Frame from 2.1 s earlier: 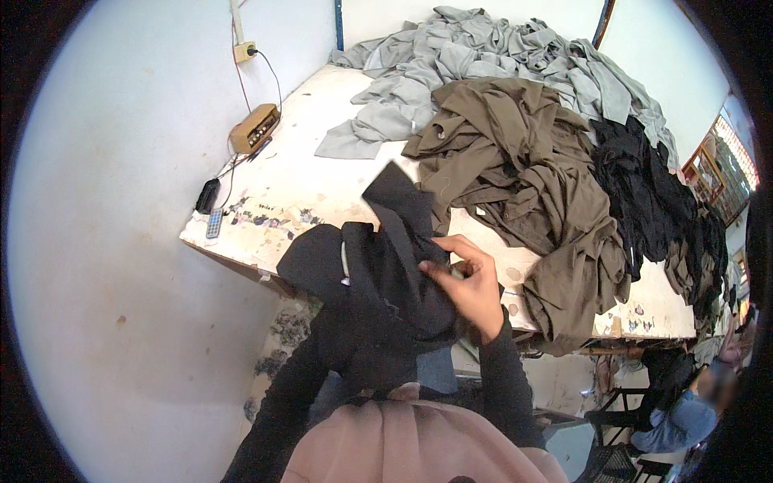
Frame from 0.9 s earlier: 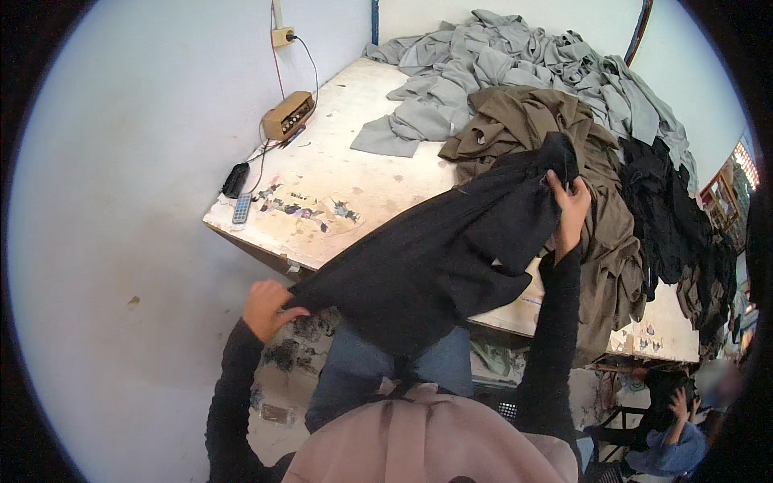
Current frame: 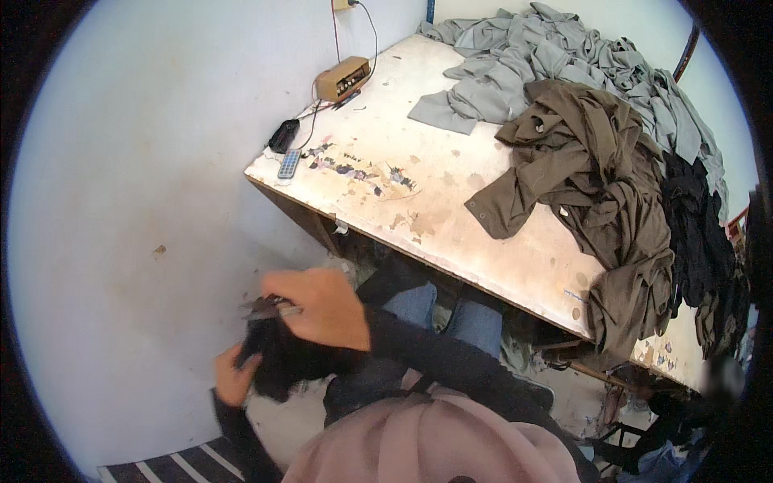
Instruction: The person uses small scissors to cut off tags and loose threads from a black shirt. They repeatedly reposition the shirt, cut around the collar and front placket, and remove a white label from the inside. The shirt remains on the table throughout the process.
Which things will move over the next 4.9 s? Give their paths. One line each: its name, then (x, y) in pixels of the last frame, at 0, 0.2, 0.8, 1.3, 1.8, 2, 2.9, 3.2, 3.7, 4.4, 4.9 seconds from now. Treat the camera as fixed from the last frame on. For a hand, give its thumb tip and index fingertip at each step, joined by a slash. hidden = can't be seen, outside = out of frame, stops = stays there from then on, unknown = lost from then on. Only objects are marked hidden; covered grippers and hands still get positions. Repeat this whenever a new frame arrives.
black shirt: (284, 356) (355, 287) (276, 286) (257, 311) (311, 276) (427, 214) (451, 231) (450, 231) (446, 213) (458, 224) (453, 226)
small black scissors: (273, 308) (405, 217) (323, 253) (351, 234) (544, 223) (608, 221) (582, 269) (600, 255) (573, 263) (573, 271) (567, 271)
left hand: (259, 358)/(252, 355) (295, 329)/(295, 330) (233, 309)/(222, 319) (133, 336)/(126, 320) (169, 177)/(165, 134) (420, 115)/(367, 23) (457, 264)/(444, 210) (455, 266)/(442, 210) (510, 261)/(516, 207) (547, 258)/(549, 262) (540, 257)/(544, 259)
right hand: (289, 304)/(275, 289) (389, 207)/(393, 189) (319, 256)/(328, 252) (346, 243)/(345, 227) (427, 275)/(414, 253) (606, 201)/(591, 184) (571, 254)/(572, 250) (593, 237)/(590, 240) (550, 258)/(552, 246) (559, 269)/(571, 259) (554, 266)/(568, 259)

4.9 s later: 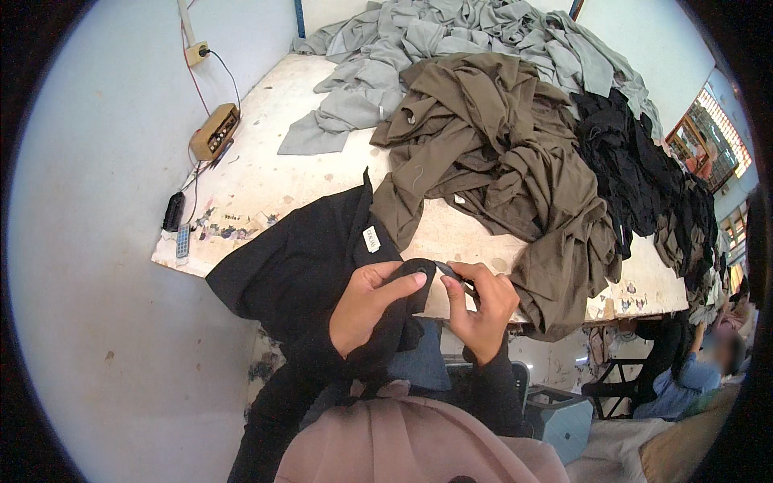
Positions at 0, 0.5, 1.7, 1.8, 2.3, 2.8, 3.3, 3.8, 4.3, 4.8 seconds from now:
black shirt: (314, 275) (310, 277) (307, 273) (306, 274) (315, 274) (325, 278) (349, 317) (376, 345) (384, 346) (386, 341)
small black scissors: (459, 279) (505, 261) (465, 286) (467, 289) (463, 295) (493, 284) (485, 292) (461, 273) (442, 326) (474, 325)
left hand: (419, 277)/(428, 273) (408, 270)/(414, 266) (402, 277)/(397, 268) (401, 289)/(404, 279) (406, 300)/(425, 289) (456, 351)/(462, 304) (374, 238)/(370, 212) (406, 302)/(407, 261) (387, 307)/(396, 303) (390, 294)/(392, 295)
right hand: (442, 278)/(455, 266) (494, 268)/(481, 273) (445, 286)/(454, 272) (447, 290)/(457, 276) (451, 293)/(460, 286) (482, 283)/(493, 269) (460, 277)/(460, 275) (425, 272)/(426, 255) (423, 312)/(426, 282) (437, 322)/(448, 308)

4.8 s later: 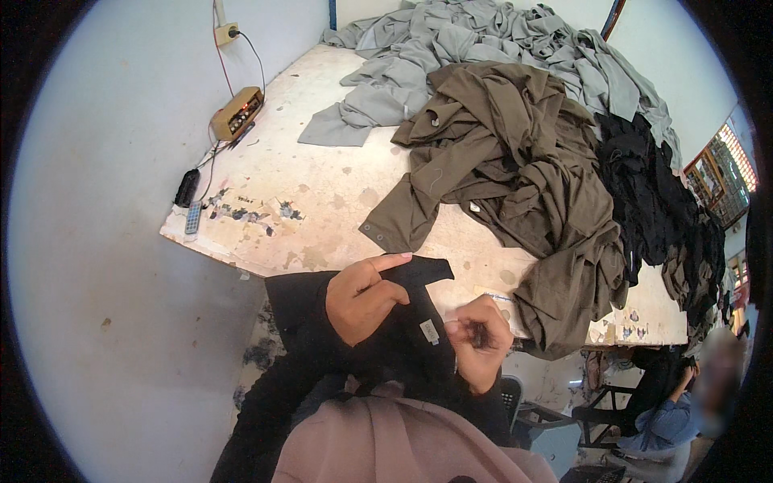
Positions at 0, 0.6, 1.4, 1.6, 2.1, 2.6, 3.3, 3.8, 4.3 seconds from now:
black shirt: (386, 341) (384, 347) (391, 355) (388, 356) (387, 351) (383, 350) (341, 343) (335, 330) (360, 351)
small black scissors: (476, 334) (441, 306) (462, 294) (487, 270) (469, 292) (448, 315) (458, 318) (471, 305) (475, 309)
left hand: (395, 294)/(398, 295) (399, 301)/(404, 301) (401, 321)/(413, 321) (394, 326)/(404, 322) (389, 325)/(396, 321) (384, 322)/(393, 317) (390, 325)/(404, 316) (408, 332)/(406, 331) (401, 326)/(405, 323)
right hand: (439, 327)/(452, 314) (429, 309)/(442, 298) (439, 289)/(435, 281) (463, 266)/(458, 269) (441, 294)/(446, 283) (426, 313)/(456, 304) (433, 310)/(457, 304) (445, 303)/(448, 305) (457, 302)/(455, 306)

